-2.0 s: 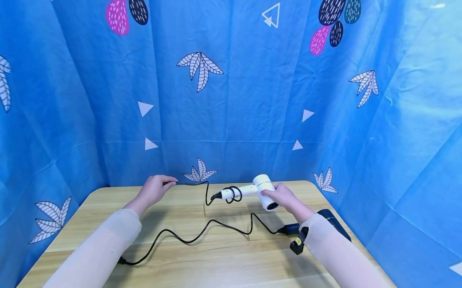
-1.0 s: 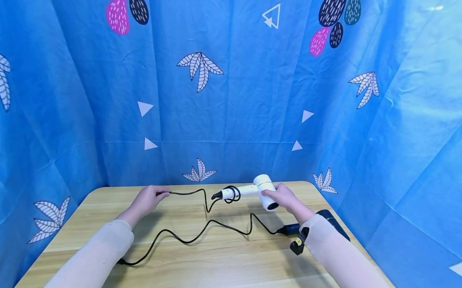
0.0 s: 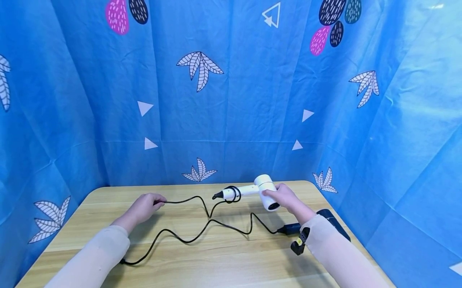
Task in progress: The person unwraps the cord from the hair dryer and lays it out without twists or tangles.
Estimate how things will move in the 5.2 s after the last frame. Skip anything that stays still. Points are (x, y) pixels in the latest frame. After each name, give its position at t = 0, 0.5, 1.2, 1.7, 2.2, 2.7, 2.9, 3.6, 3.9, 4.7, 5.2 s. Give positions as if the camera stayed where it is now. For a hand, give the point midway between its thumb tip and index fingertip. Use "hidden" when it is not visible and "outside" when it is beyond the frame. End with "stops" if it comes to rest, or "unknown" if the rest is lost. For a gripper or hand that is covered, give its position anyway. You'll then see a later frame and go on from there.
black power cord of the white hair dryer: (197, 196) (195, 200) (193, 204) (193, 204) (194, 205) (193, 203) (192, 202) (195, 205) stops
left hand: (161, 204) (156, 214) (151, 220) (151, 221) (150, 222) (151, 220) (152, 219) (162, 211) (171, 204) (189, 204) (200, 206)

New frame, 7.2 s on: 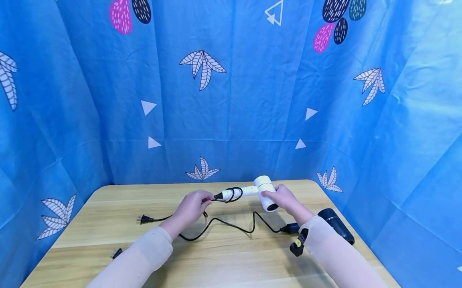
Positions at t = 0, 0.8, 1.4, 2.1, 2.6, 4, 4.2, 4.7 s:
black power cord of the white hair dryer: (205, 214) (205, 201) (205, 204) (204, 215) (202, 217) (193, 188) (193, 181) (193, 174)
left hand: (210, 202) (210, 187) (208, 192) (205, 207) (199, 211) (186, 188) (185, 181) (183, 176)

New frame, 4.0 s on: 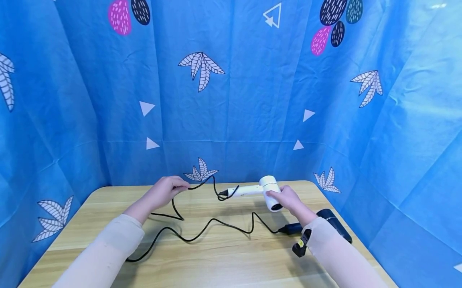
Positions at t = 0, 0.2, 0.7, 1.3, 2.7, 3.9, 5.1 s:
white hair dryer: (264, 190) (264, 190) (263, 192) (266, 192) (278, 191) (289, 190) (291, 197)
black power cord of the white hair dryer: (193, 188) (192, 181) (192, 174) (189, 181) (184, 186) (186, 191) (195, 194)
left hand: (185, 189) (184, 182) (181, 177) (174, 184) (158, 191) (155, 194) (170, 197)
right hand: (267, 196) (267, 196) (268, 198) (272, 197) (283, 196) (293, 196) (294, 203)

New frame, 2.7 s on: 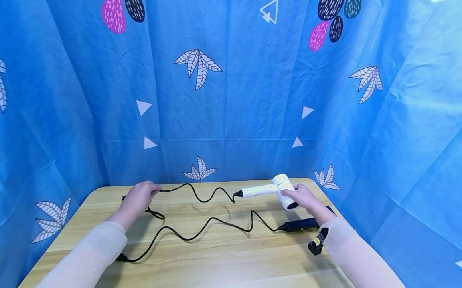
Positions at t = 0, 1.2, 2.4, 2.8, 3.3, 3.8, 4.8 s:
white hair dryer: (277, 189) (288, 188) (290, 195) stops
black power cord of the white hair dryer: (183, 186) (185, 191) (194, 193) (194, 194) (193, 193) (194, 192) (191, 197)
left hand: (156, 191) (153, 194) (168, 197) (168, 201) (164, 198) (162, 201) (147, 206)
right hand: (282, 194) (292, 194) (293, 201) (293, 203) (293, 204) (293, 199) (297, 200)

